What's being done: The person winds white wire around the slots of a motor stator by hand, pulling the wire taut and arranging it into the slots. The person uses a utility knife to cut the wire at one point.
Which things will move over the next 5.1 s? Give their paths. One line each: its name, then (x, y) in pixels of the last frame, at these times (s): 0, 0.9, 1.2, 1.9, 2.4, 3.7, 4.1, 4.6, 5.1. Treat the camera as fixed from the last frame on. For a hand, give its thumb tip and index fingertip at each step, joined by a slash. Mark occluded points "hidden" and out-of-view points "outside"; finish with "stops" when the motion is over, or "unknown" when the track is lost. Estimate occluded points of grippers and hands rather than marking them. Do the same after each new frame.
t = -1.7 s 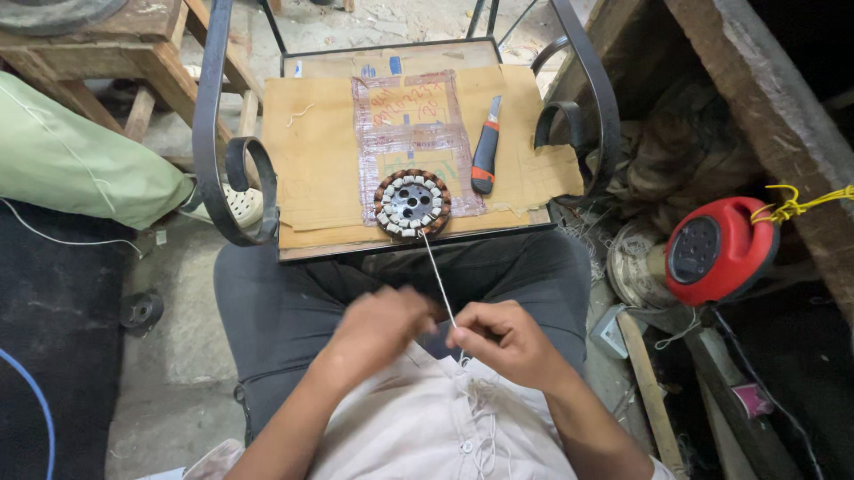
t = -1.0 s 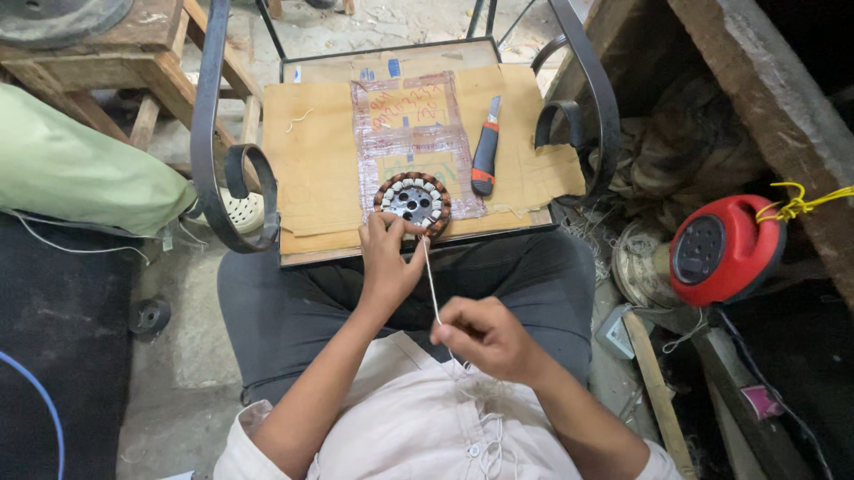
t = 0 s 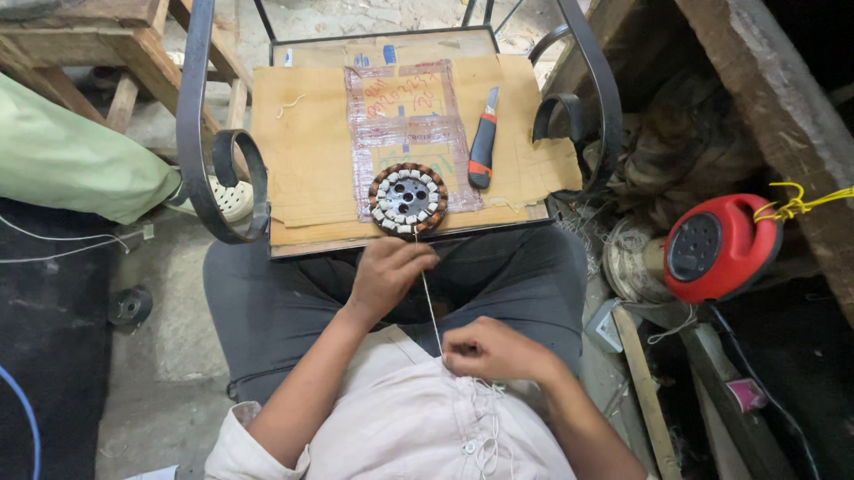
left hand: (420, 270)/(434, 262) (400, 316)/(423, 308) (389, 309)/(401, 303) (390, 271)/(387, 272) (389, 268)/(390, 269) (398, 275)/(398, 275) stops
right hand: (451, 363)/(460, 365) (450, 258)/(448, 255) (450, 258)/(451, 256) (425, 283)/(426, 277) (446, 277)/(448, 276) (463, 256)/(460, 261) (448, 262)/(450, 261) (439, 267)/(447, 267) (441, 262)/(449, 265)

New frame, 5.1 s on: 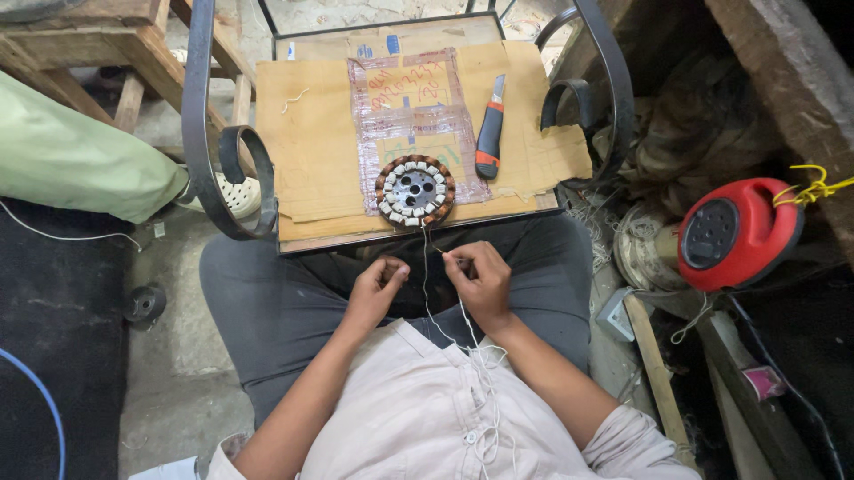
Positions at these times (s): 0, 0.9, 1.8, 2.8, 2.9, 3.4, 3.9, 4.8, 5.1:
left hand: (405, 270)/(405, 269) (405, 270)/(405, 269) (405, 270)/(404, 270) (405, 271)/(404, 272) (405, 271)/(405, 271) (406, 271)/(405, 270) (415, 277)/(411, 279) (434, 214)/(429, 200) (433, 208)/(418, 205)
right hand: (447, 255)/(455, 257) (441, 260)/(451, 263) (463, 246)/(470, 248) (457, 251)/(456, 251) stops

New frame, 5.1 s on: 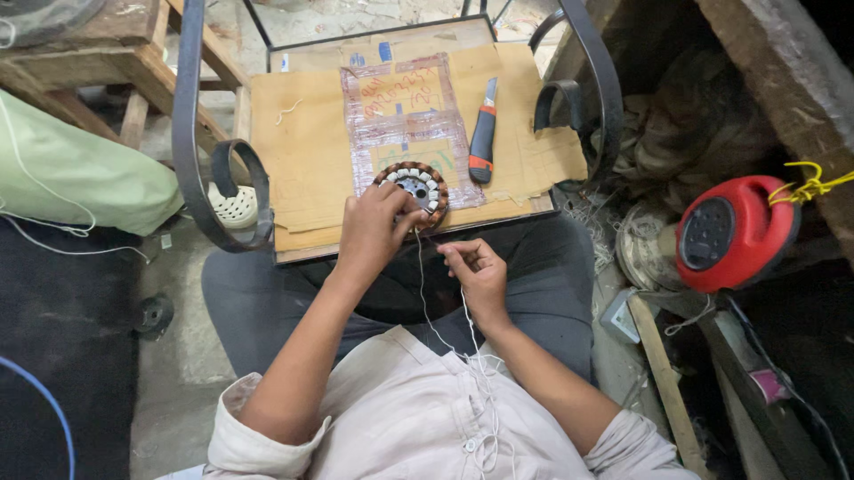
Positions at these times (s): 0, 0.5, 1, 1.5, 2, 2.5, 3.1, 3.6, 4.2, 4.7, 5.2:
white wire: (451, 347) (443, 274) (436, 319) (457, 302) (452, 315) (466, 328) (458, 331) (445, 324) (438, 329) (437, 325) (439, 333)
left hand: (422, 215)/(408, 212) (455, 302)/(466, 342) (280, 279)/(324, 296) outside (409, 269)/(446, 287) (512, 459)/(502, 444) (412, 263)/(411, 267) (431, 255)/(439, 266) (420, 276)/(425, 279) (429, 285)/(432, 288) (444, 309)/(449, 308)
right hand: (450, 251)/(450, 252) (441, 277)/(438, 245) (470, 413)/(467, 410) (482, 253)/(458, 249) outside (451, 284)/(441, 300) outside (533, 345)/(530, 340) (419, 233)/(420, 223) (420, 246)/(422, 231) (428, 253)/(421, 267)

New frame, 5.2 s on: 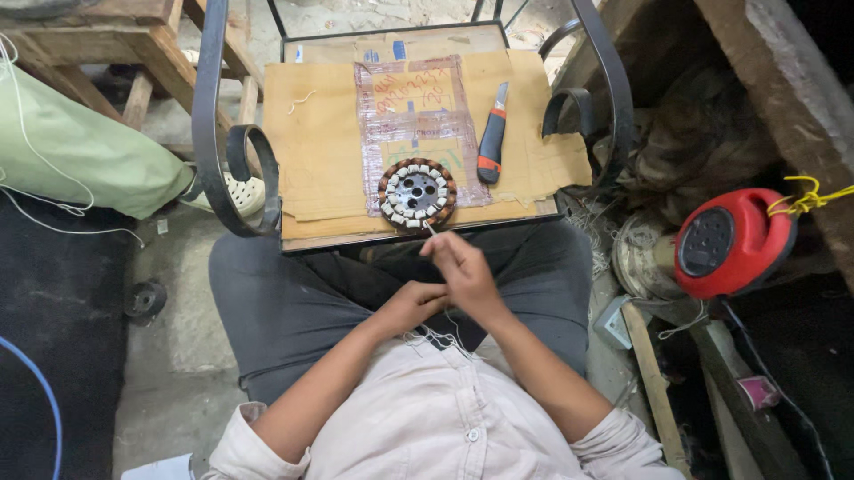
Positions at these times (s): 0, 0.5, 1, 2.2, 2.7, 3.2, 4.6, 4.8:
white wire: (444, 328) (446, 325) (444, 326) (442, 327) (456, 322) (445, 318) (446, 311) (446, 311)
left hand: (448, 306)/(452, 306) (433, 261)/(443, 261) (424, 248)/(430, 255) (421, 252)/(425, 259) (457, 272)/(452, 276) (431, 257)/(435, 264) (435, 270)/(437, 279) (435, 269)/(437, 279)
right hand: (438, 248)/(430, 262) (448, 261)/(453, 279) (445, 270)/(454, 262) (434, 301)/(434, 298) (482, 275)/(478, 274) (475, 261)/(471, 258) (456, 237)/(461, 253) (456, 239)/(458, 254)

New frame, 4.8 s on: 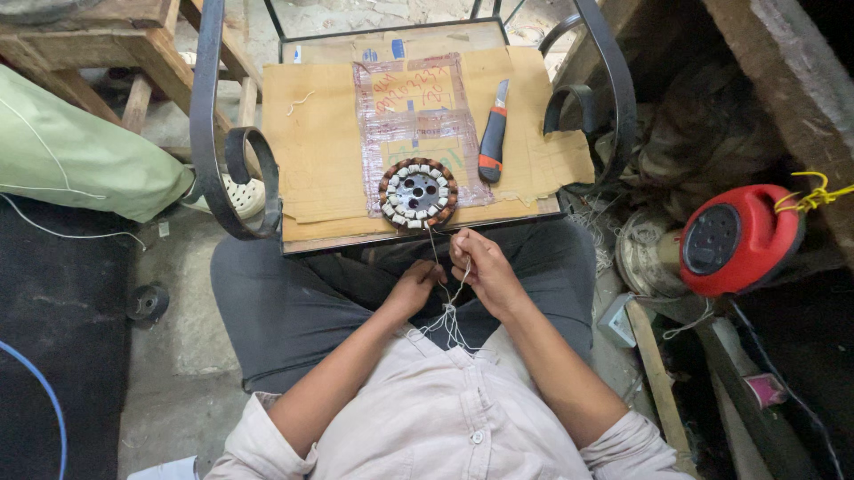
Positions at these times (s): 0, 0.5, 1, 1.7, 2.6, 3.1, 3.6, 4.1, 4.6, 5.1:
white wire: (450, 311) (446, 313) (445, 314) (444, 314) (449, 310) (452, 270) (484, 275) (473, 291) (468, 305) (491, 318)
left hand: (438, 268)/(440, 278) (439, 269)/(439, 275) (435, 273)/(440, 276) (435, 272)/(440, 279) (439, 273)/(440, 280) (428, 274)/(432, 271) (443, 263)/(438, 259) (488, 347)/(505, 345) (453, 251)/(467, 248) (497, 384)/(507, 378)
right hand: (459, 239)/(462, 254) (447, 249)/(448, 250) (439, 252)/(438, 241) (435, 246)/(440, 235) (429, 215)/(428, 206) (524, 330)/(519, 338) (598, 424)/(613, 429) (461, 258)/(447, 260) outside/(656, 470) (498, 325)/(495, 327)

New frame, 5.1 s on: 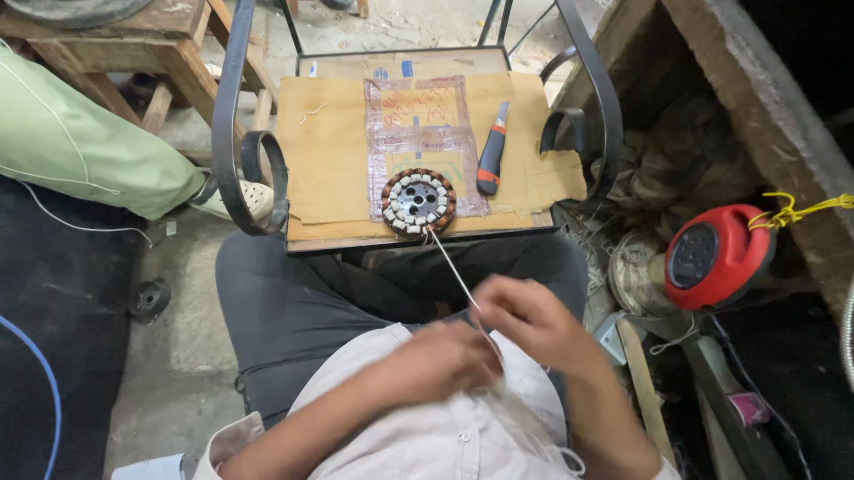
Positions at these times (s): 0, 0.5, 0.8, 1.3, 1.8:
white wire: (478, 313) (464, 323) (444, 316) (421, 285) (429, 282)
left hand: (481, 377)/(491, 372) (434, 251)/(442, 260) (433, 272)/(438, 282) (422, 289)/(428, 297) (434, 288)/(440, 296)
right hand: (484, 318)/(481, 321) (541, 440)/(539, 439) (534, 333)/(553, 293) (695, 68)/outside outside

